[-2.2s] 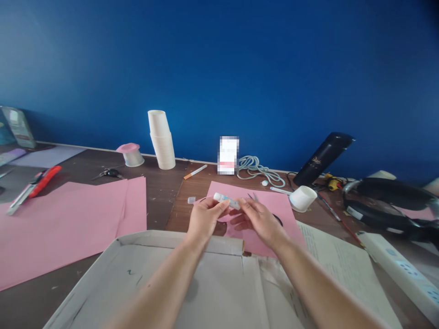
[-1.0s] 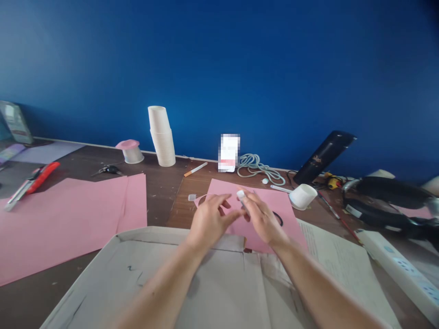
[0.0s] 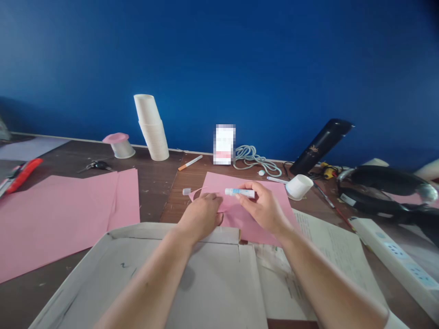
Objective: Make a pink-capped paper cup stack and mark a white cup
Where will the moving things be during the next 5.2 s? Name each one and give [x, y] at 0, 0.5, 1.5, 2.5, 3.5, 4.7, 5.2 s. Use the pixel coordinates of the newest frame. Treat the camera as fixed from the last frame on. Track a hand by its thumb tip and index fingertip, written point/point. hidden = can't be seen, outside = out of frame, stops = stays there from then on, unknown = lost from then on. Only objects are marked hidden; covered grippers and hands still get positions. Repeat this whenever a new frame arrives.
white glue stick: [240, 193] [241, 193] [240, 194] [231, 204] [221, 200] [220, 204] [220, 205]
left hand: [218, 212]/[223, 206] [221, 211]/[219, 212] [222, 204]/[218, 206] [216, 199]/[217, 204] [214, 199]/[216, 205] [214, 200]/[213, 207] [213, 200]/[212, 208]
right hand: [239, 194]/[239, 190] [240, 193]/[240, 191] [238, 197]/[240, 192] [227, 205]/[227, 201] [216, 208]/[221, 207] [217, 211]/[221, 210] [215, 212]/[219, 212]

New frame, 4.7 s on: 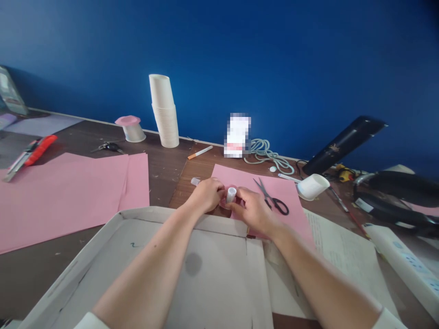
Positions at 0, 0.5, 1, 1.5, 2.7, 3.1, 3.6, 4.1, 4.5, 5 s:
white glue stick: [231, 196] [230, 197] [236, 190] [232, 192] [231, 195] [235, 193] [248, 187] [250, 185] [258, 186] [255, 190]
left hand: [224, 191]/[223, 198] [223, 191]/[221, 199] [225, 189]/[223, 198] [224, 190]/[221, 200] [223, 191]/[222, 200] [224, 191]/[223, 199] [229, 199]/[230, 190] [234, 204]/[232, 191] [233, 207]/[232, 195] [233, 203]/[232, 196]
right hand: [227, 202]/[231, 202] [226, 203]/[229, 204] [233, 195]/[230, 187] [229, 200]/[229, 196] [228, 202]/[229, 199] [232, 198]/[231, 194] [251, 183]/[249, 182] [256, 183]/[250, 180] [261, 179]/[252, 183] [257, 180]/[248, 180]

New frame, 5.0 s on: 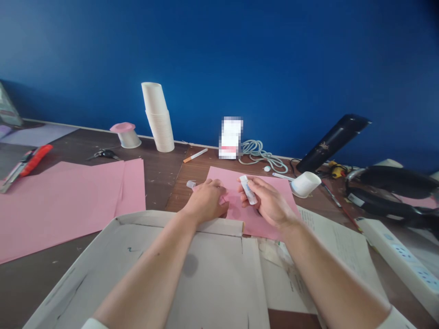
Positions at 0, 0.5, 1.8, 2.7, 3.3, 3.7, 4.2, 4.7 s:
white glue stick: [248, 190] [249, 191] [235, 192] [242, 205] [240, 200] [243, 192] [242, 191] [245, 188]
left hand: [228, 204]/[227, 198] [230, 210]/[227, 204] [226, 188]/[217, 199] [234, 195]/[226, 206] [230, 197]/[226, 203] stops
right hand: [249, 180]/[240, 181] [247, 179]/[241, 185] [236, 190]/[230, 193] [241, 202]/[240, 209] [241, 198]/[232, 198] [244, 192]/[235, 188] [244, 190]/[237, 190] [248, 186]/[241, 185]

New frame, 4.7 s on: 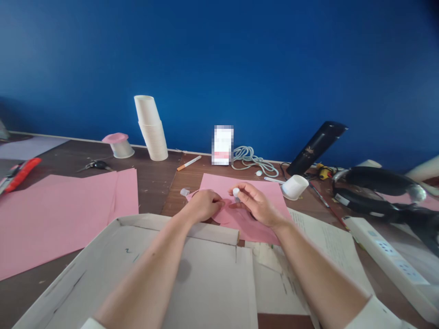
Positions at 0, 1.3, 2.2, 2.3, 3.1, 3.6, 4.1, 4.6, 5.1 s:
white glue stick: [237, 194] [247, 190] [245, 194] [245, 194] [244, 195] [243, 195] [235, 206] hidden hidden
right hand: [239, 192]/[233, 191] [250, 184]/[238, 182] [247, 188]/[241, 192] [247, 188]/[240, 192] [246, 189]/[239, 194] [239, 203]/[236, 197] [233, 215]/[231, 206] [235, 214]/[230, 212] [238, 213]/[230, 214]

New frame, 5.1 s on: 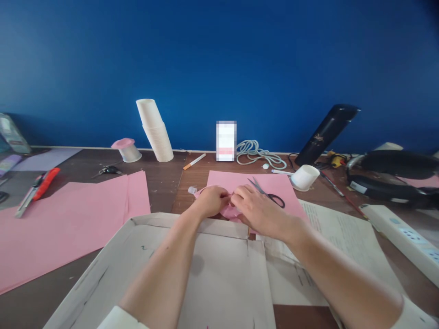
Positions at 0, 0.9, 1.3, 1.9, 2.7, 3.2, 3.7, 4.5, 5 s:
white glue stick: hidden hidden hidden hidden [258, 185] [266, 175] [263, 171] [256, 168] [256, 168]
pink paper circle: [230, 207] [229, 208] [230, 208] [229, 208] [230, 206] [230, 205] [233, 195] [237, 175] [240, 172]
right hand: [246, 207]/[238, 209] [238, 214]/[241, 219] [242, 212]/[243, 218] [239, 212]/[238, 215] [253, 174]/[254, 179] [259, 175]/[260, 169] [259, 172]/[272, 162] [244, 183]/[246, 188] [244, 181]/[248, 189]

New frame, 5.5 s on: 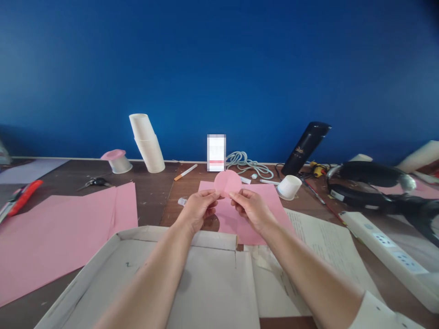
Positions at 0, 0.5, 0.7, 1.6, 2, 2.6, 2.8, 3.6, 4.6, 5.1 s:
left hand: [223, 192]/[222, 194] [224, 192]/[223, 193] [224, 193]/[224, 194] [225, 195]/[224, 194] [226, 195]/[224, 195] [225, 194]/[218, 198] [226, 195]/[219, 200] [230, 197]/[223, 203] [223, 194]/[219, 197] [215, 192]/[223, 186]
right hand: [230, 192]/[236, 201] [231, 192]/[235, 202] [231, 192]/[235, 202] [230, 192]/[234, 202] [230, 192]/[233, 202] [228, 194]/[229, 200] [228, 194]/[227, 196] [229, 192]/[227, 193] [241, 183]/[233, 188] [238, 191]/[239, 190]

